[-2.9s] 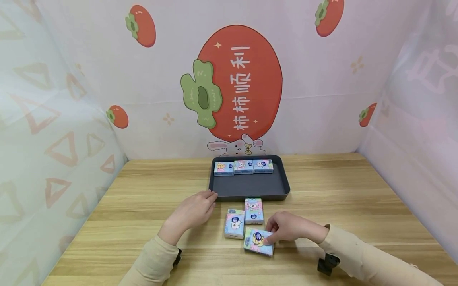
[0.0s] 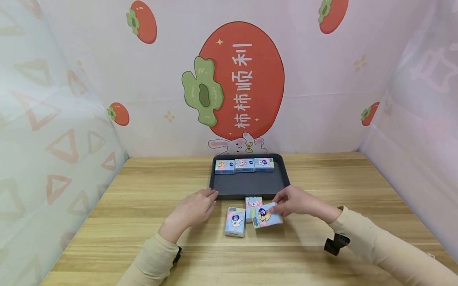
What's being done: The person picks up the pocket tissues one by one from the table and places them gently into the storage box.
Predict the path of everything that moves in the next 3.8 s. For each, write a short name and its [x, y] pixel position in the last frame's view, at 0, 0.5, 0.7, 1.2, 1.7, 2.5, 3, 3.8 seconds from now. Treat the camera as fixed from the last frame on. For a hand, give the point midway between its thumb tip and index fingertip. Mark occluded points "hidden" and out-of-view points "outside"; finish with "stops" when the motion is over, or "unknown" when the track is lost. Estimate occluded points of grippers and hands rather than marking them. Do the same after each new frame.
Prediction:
blue tissue pack with yellow cartoon: [267, 215] [266, 206] [265, 203] [265, 193] [259, 186] [252, 182] [246, 180] [240, 178]
right hand: [268, 210] [268, 201] [268, 198] [267, 189] [262, 182] [254, 178] [249, 176] [244, 174]

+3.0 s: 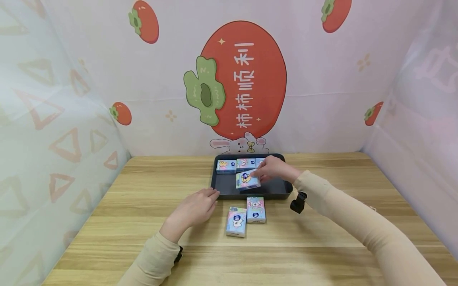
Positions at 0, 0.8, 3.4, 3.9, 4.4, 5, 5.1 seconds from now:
blue tissue pack with yellow cartoon: [248, 180] [242, 178] [228, 175] stops
right hand: [250, 176] [245, 174] [231, 172] stops

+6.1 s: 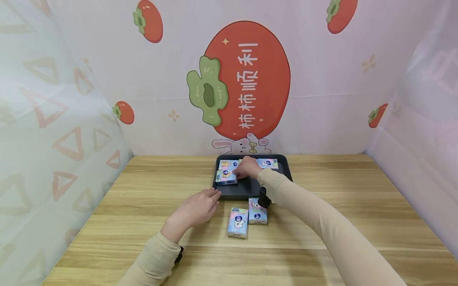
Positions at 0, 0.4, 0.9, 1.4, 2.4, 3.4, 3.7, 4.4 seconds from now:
right hand: [231, 173] [232, 173] [233, 173] [233, 174] [240, 172] [248, 181] [252, 186] [259, 200]

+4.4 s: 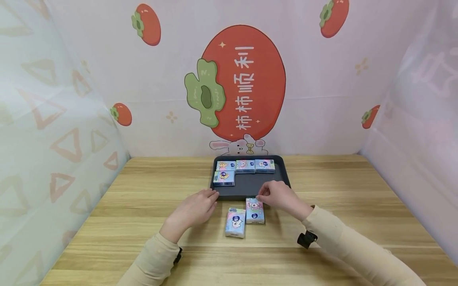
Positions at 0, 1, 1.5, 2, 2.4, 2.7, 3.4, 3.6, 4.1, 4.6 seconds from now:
right hand: [256, 200] [256, 216] [257, 219] [257, 220] [257, 220] [256, 220] [257, 216] [258, 216] [260, 214] [264, 210]

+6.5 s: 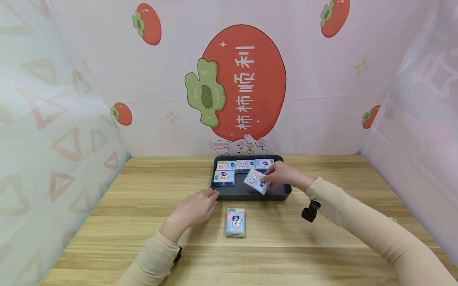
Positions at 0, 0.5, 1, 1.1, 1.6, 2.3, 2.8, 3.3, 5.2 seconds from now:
pink and blue tissue pack with white cartoon: [257, 181] [257, 179] [255, 177] [255, 177] [253, 176] [250, 177] [247, 177] stops
right hand: [260, 180] [259, 176] [257, 174] [257, 174] [255, 173] [253, 173] [251, 172] stops

